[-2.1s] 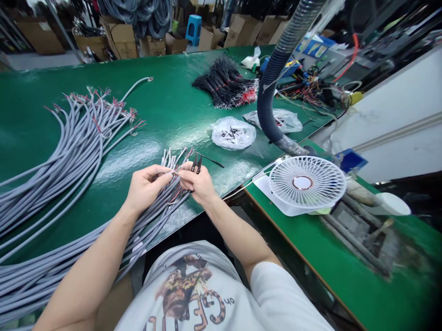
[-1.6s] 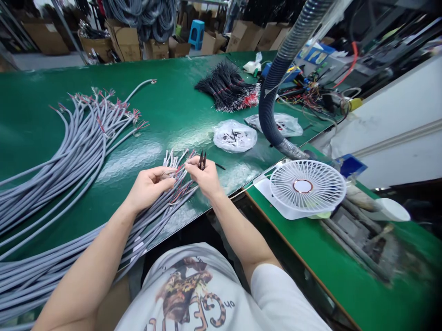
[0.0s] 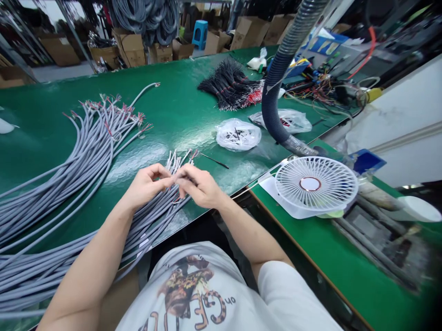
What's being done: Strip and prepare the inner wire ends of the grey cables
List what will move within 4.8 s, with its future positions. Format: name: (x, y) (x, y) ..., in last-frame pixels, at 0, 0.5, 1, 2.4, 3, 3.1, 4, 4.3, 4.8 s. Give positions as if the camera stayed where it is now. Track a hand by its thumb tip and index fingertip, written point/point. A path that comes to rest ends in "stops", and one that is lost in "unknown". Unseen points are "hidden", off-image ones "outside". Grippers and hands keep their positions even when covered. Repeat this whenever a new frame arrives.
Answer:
small black wire snips: (188, 167) (177, 174) (173, 161) (167, 157) (165, 162) (172, 162) (190, 194) hidden hidden
grey multicore cable: (171, 179) (166, 186) (161, 196) (174, 194) (168, 192) (168, 191) (176, 202) (177, 206) (178, 210)
left hand: (175, 181)/(169, 180) (172, 189)/(169, 192) (159, 194)/(155, 196) (175, 201)/(182, 202) (175, 192)/(174, 190) (175, 191)/(173, 193) (176, 199)/(174, 203) (177, 201)/(176, 207) (179, 204)/(176, 208)
right hand: (177, 180)/(174, 184) (169, 185)/(174, 189) (161, 171)/(164, 174) (159, 170)/(161, 176) (156, 170)/(160, 176) (158, 169)/(163, 174) (190, 199)/(181, 198) (189, 209)/(180, 209) (185, 213)/(182, 217)

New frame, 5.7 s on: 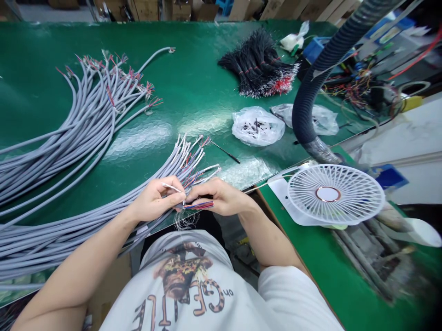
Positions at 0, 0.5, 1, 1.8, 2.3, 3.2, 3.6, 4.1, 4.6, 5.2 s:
small black wire snips: (200, 198) (199, 195) (209, 178) (280, 124) (209, 178) (203, 173) (218, 172) (200, 183) (205, 180) (200, 176)
grey multicore cable: (184, 201) (184, 200) (186, 197) (184, 194) (178, 181) (168, 180) (162, 172) (170, 179) (174, 179) (171, 174)
left hand: (187, 196)/(181, 199) (186, 195)/(180, 198) (188, 194)/(181, 197) (186, 198)/(184, 194) (178, 185)/(176, 188) (174, 183)/(169, 182) (166, 173)/(163, 170) (172, 183)/(169, 167) (171, 181)/(171, 174) (166, 174)/(163, 174)
right hand: (192, 207)/(187, 207) (188, 208)/(189, 206) (190, 193)/(189, 183) (277, 124)/(280, 114) (180, 187)/(188, 178) (176, 177)/(178, 179) (188, 173)/(192, 168) (186, 187)/(182, 173) (182, 182)/(184, 181) (180, 176)/(177, 179)

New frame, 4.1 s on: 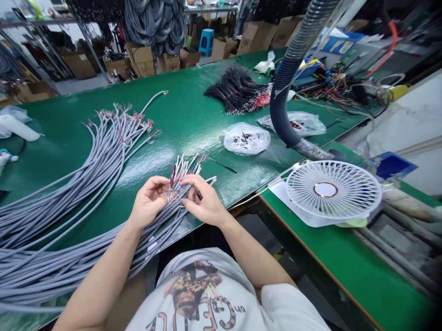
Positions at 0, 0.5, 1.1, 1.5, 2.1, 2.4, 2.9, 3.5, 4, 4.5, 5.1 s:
small black wire snips: (197, 194) (199, 191) (195, 188) (196, 190) (191, 195) (197, 192) (206, 188) (215, 183) (210, 179) (208, 176) (207, 183)
grey multicore cable: (171, 194) (173, 193) (170, 190) (169, 188) (174, 191) (171, 204) (174, 228) (186, 188) (180, 189) (183, 185) (182, 189)
left hand: (172, 197)/(168, 184) (172, 195)/(170, 189) (166, 189)/(164, 190) (167, 185)/(164, 187) (142, 173)/(144, 176) (151, 188)/(160, 218) (176, 239)/(161, 259) (183, 191)/(178, 205) (175, 182)/(171, 195) (186, 189)/(180, 183) (183, 191)/(182, 189)
right hand: (185, 200)/(180, 188) (180, 194)/(181, 193) (178, 189)/(176, 193) (173, 194)/(175, 181) (175, 194)/(175, 200) (180, 207)/(172, 212) (195, 224)/(184, 230) (207, 182)/(205, 186) (191, 186)/(187, 180) (187, 182)/(186, 185) (187, 187)/(185, 186)

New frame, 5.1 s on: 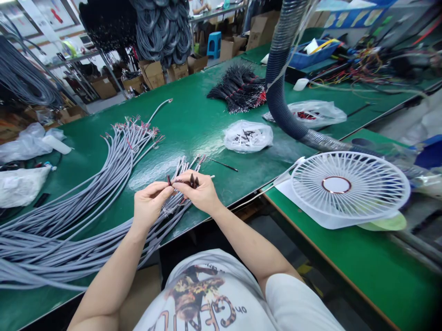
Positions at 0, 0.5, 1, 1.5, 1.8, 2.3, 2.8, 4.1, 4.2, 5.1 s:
small black wire snips: (193, 181) (197, 177) (192, 181) (179, 176) (172, 184) (192, 196) (188, 201) (184, 209) (185, 209) (192, 201)
grey multicore cable: (171, 187) (172, 192) (177, 195) (170, 203) (171, 204) (176, 205) (178, 204) (179, 212) (179, 210) (177, 202)
left hand: (173, 189)/(173, 187) (169, 192)/(168, 192) (176, 196)/(169, 203) (170, 205)/(160, 179) (171, 205)/(174, 197) (175, 204)/(176, 198) (176, 207)/(177, 200) (175, 217)/(179, 198) (168, 212)/(171, 194) (174, 189)/(173, 189)
right hand: (173, 184)/(174, 184) (175, 180)/(179, 185) (173, 185)/(175, 187) (158, 188)/(166, 188) (155, 196)/(161, 195) (184, 200)/(177, 191) (181, 203)/(178, 200) (178, 212)/(175, 208) (177, 213)/(176, 208) (182, 204)/(181, 203)

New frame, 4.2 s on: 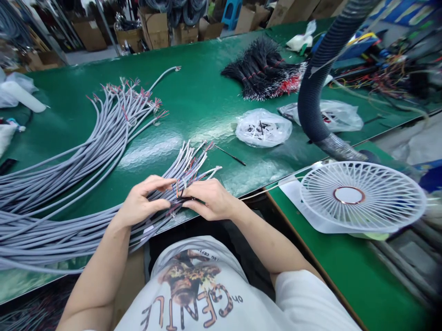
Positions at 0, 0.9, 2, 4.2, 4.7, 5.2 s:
small black wire snips: (188, 199) (200, 191) (213, 175) (222, 164) (229, 169) (229, 169)
grey multicore cable: (178, 198) (175, 189) (178, 186) (147, 148) stops
left hand: (172, 202)/(177, 182) (183, 177)/(180, 177) (179, 193)/(182, 191) unknown
right hand: (183, 205)/(181, 199) (191, 196)/(187, 194) (194, 181)/(196, 185) (225, 163)/(223, 155) (235, 154)/(229, 151) (234, 159)/(229, 155)

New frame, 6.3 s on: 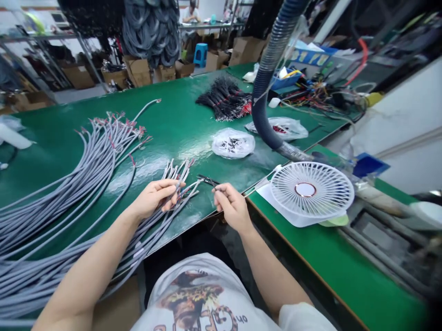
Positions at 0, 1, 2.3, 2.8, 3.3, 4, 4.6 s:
thin black pick tool: (216, 189) (204, 193) (181, 223) (195, 191) (191, 191) (188, 195) (191, 191)
grey multicore cable: (178, 187) (192, 193) (186, 194) (183, 190) (181, 190) (184, 193) (179, 190)
left hand: (179, 188)/(184, 189) (189, 201)/(196, 194) (188, 194)/(192, 199) (183, 190)/(188, 196) (182, 188)/(186, 194) (186, 192)/(187, 197) (180, 186)/(182, 193)
right hand: (218, 190)/(213, 191) (210, 200)/(200, 191) (192, 215)/(182, 214) (203, 197)/(193, 190) (199, 200)/(188, 194) (193, 202)/(183, 199) (197, 197)/(191, 195)

